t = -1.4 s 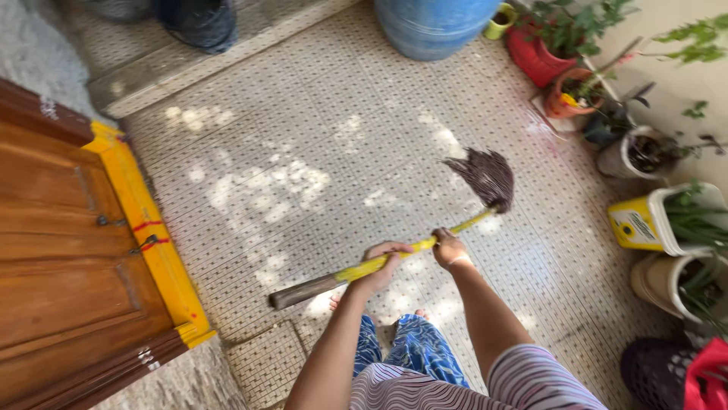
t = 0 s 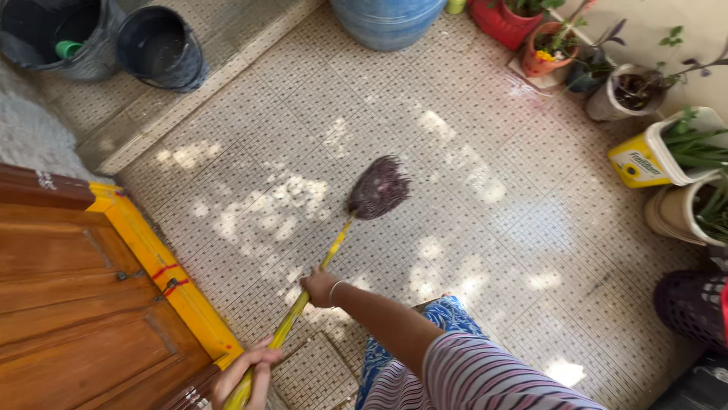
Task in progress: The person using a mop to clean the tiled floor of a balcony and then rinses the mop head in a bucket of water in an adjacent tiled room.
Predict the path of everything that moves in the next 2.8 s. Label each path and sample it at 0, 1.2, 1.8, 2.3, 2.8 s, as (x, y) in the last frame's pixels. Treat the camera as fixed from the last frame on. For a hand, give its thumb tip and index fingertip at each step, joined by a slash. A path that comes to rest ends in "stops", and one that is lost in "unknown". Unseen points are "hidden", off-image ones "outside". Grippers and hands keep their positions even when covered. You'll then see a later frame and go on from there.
yellow-handled string mop: (325, 261) (413, 223) (580, 292) (594, 279) (413, 282)
left hand: (264, 355)/(270, 340) (389, 227)/(395, 229) (592, 276)/(589, 277) (612, 267)/(616, 271) (397, 308)/(405, 306)
right hand: (308, 299)/(307, 291) (434, 221)/(430, 212) (569, 294)/(586, 295) (570, 271)/(585, 277) (418, 268)/(422, 254)

